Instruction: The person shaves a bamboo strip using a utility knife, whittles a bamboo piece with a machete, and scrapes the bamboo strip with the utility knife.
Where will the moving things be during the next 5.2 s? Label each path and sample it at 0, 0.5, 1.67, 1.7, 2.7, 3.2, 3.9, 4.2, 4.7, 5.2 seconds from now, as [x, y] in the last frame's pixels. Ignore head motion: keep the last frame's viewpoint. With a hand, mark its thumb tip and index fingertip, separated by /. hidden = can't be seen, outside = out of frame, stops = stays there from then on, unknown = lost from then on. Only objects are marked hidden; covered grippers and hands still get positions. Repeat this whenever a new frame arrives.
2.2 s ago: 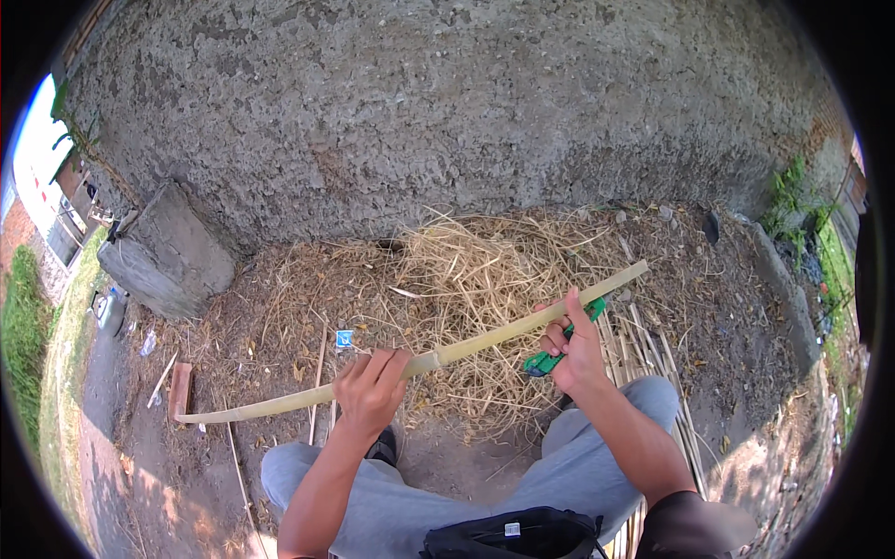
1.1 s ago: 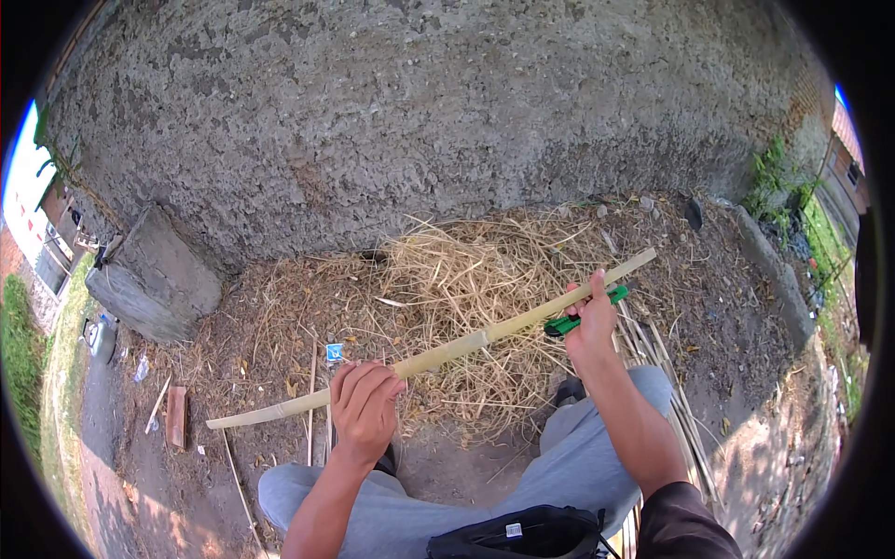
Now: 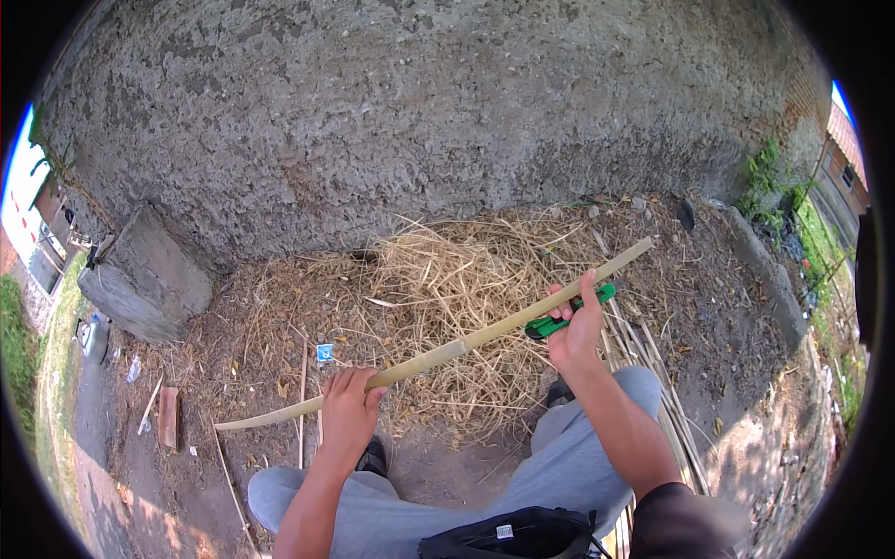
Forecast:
long flat bamboo strip: [450, 349] [444, 358] [445, 359] [446, 359] [223, 234] [116, 348] [213, 299] [231, 281] [262, 271] [233, 276]
green utility knife: [564, 317] [570, 312] [566, 311] [565, 311] [693, 279] [593, 500] hidden hidden hidden hidden
left hand: [382, 392]/[375, 375] [379, 395]/[373, 387] [389, 399]/[385, 386] [390, 400]/[385, 386] [291, 343]/[283, 324] [167, 378]/[172, 347] [319, 396]/[328, 388] [336, 397]/[346, 391] [345, 397]/[357, 392] [333, 403]/[347, 395]
right hand: [593, 270]/[575, 290] [596, 270]/[569, 275] [588, 272]/[565, 272] [588, 271]/[565, 271] [702, 243]/[681, 235] [588, 506]/[596, 501] [573, 474]/[574, 472] [580, 469]/[581, 466] [591, 469]/[593, 465] [596, 474]/[598, 469]

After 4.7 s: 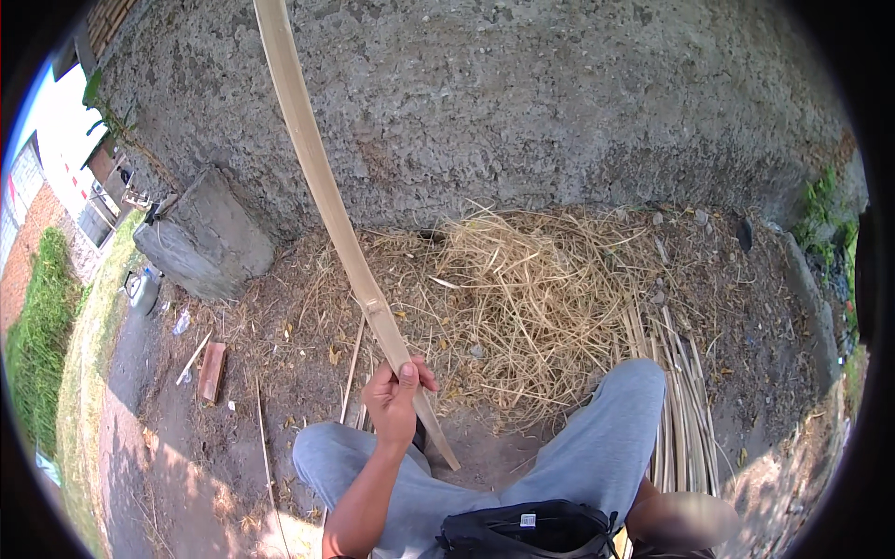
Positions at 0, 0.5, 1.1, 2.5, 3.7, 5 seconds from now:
long flat bamboo strip: [343, 238] [314, 240] [308, 243] [183, 296] [430, 306] [430, 307]
machete with wooden handle: hidden hidden hidden [636, 330] [479, 291] [462, 291]
right hand: [617, 477]/[619, 474] [621, 483]/[623, 478] [625, 486]/[628, 480] [658, 386]/[627, 396] [500, 352]/[484, 352] [481, 336]/[481, 340]

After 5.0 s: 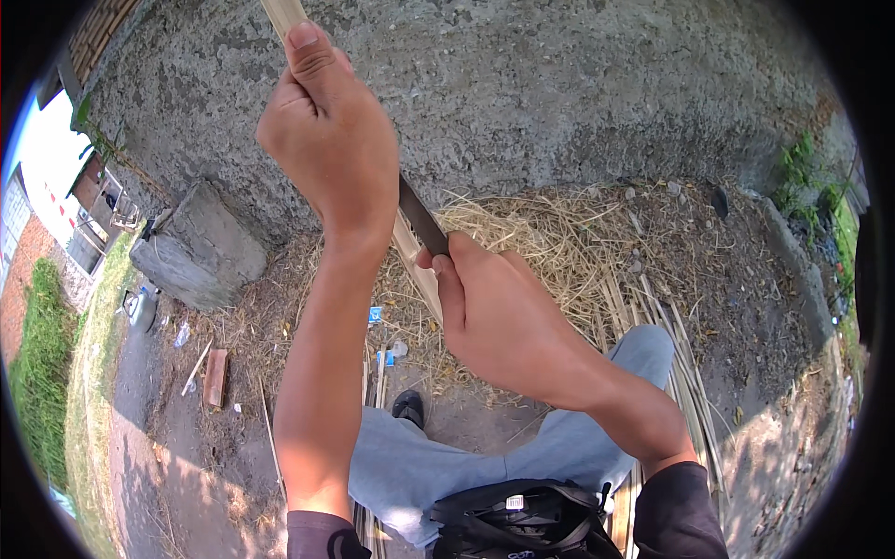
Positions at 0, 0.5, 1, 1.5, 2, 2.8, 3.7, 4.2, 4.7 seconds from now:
long flat bamboo strip: [404, 238] [426, 259] [420, 246] [426, 255] [421, 220] [409, 215] [410, 208] [430, 221] [430, 219]
machete with wooden handle: [434, 240] [446, 253] [446, 203] [455, 253] [466, 246] [450, 239] [449, 225] [473, 161] [466, 277]
left hand: [305, 23]/[370, 89] [333, 4]/[387, 62] [329, 3]/[384, 58] outside/[406, 57] outside/[415, 56] [353, 6]/[393, 62] [359, 4]/[400, 55] outside/[427, 58] [404, 4]/[422, 57]
right hand: [450, 272]/[454, 281] [449, 274]/[452, 279] [452, 230]/[444, 243] [469, 279]/[478, 286] [471, 270]/[472, 282] [462, 257]/[474, 267] [459, 238]/[472, 250] [474, 177]/[483, 201] [475, 296]/[488, 310]

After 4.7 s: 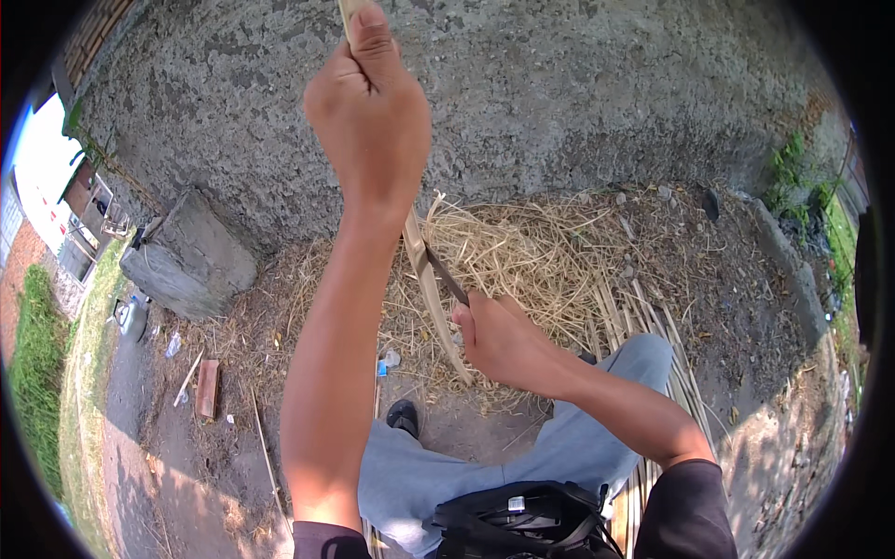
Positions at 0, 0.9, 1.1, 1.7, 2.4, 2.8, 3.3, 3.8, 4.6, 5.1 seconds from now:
long flat bamboo strip: [413, 231] [397, 203] [391, 200] [408, 198] [375, 198] [344, 216] [337, 222] [326, 223] [318, 185] [389, 218]
machete with wooden handle: [452, 285] [450, 274] [454, 275] [454, 310] [456, 351] [457, 359] [487, 392] [491, 390] [475, 225] [450, 235]
left hand: [382, 5]/[401, 61] [338, 9]/[365, 85] [343, 7]/[367, 63] outside/[391, 46] [281, 8]/[325, 60] [228, 58]/[270, 100] [221, 69]/[259, 107] [181, 57]/[225, 90] [253, 23]/[282, 40] [280, 21]/[343, 47]
right hand: [461, 304]/[475, 318] [465, 296]/[478, 308] [465, 303]/[481, 307] [461, 332]/[468, 333] [467, 374]/[471, 376] [468, 381]/[473, 382] [502, 408]/[503, 407] [504, 412]/[504, 409] [498, 248]/[483, 265] [467, 244]/[461, 278]

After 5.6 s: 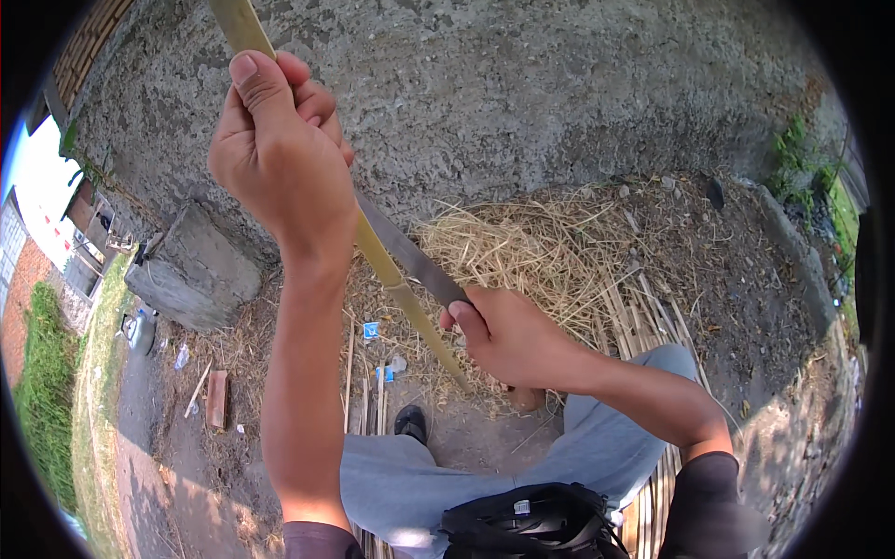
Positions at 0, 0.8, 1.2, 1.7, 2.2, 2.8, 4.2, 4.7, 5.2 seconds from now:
long flat bamboo strip: [368, 240] [374, 255] [370, 260] [375, 262] [393, 261] [390, 263] [342, 263] [323, 263] [336, 266]
machete with wooden handle: [431, 277] [420, 270] [416, 272] [417, 267] [426, 260] [435, 287] [411, 304] [394, 306] [439, 355]
left hand: [246, 55]/[314, 79] [260, 57]/[310, 78] [255, 50]/[304, 74] [252, 65]/[305, 92] [281, 44]/[328, 70] [288, 42]/[333, 75] [216, 87]/[264, 99] [184, 79]/[233, 92] [211, 84]/[263, 99]
right hand: [458, 310]/[459, 326] [437, 309]/[432, 326] [429, 303]/[427, 316] [435, 298]/[430, 311] [440, 283]/[441, 305] [449, 298]/[449, 307] [438, 340]/[441, 354] [427, 368]/[433, 374] [458, 383]/[463, 387]

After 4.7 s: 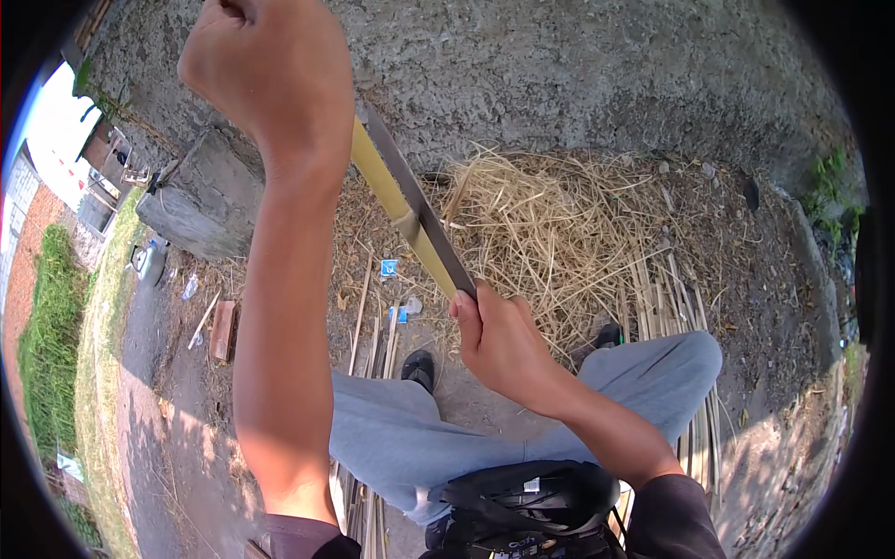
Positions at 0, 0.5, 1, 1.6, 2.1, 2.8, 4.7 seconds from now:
long flat bamboo strip: [378, 173] [394, 176] [368, 177] [343, 180] [362, 179] [317, 191] [253, 338]
machete with wooden handle: [438, 240] [473, 302] [481, 322] [475, 326] [501, 355] [484, 342] [614, 307]
left hand: outside outside outside/[281, 4] [222, 19]/[252, 24] [236, 4]/[273, 13] [197, 51]/[220, 51] [35, 380]/[44, 394]
right hand: [464, 312]/[469, 320] [489, 334]/[493, 339] [490, 344]/[498, 348] [489, 341]/[496, 344] [518, 369]/[518, 369] [498, 366]/[503, 370] [627, 306]/[637, 310]

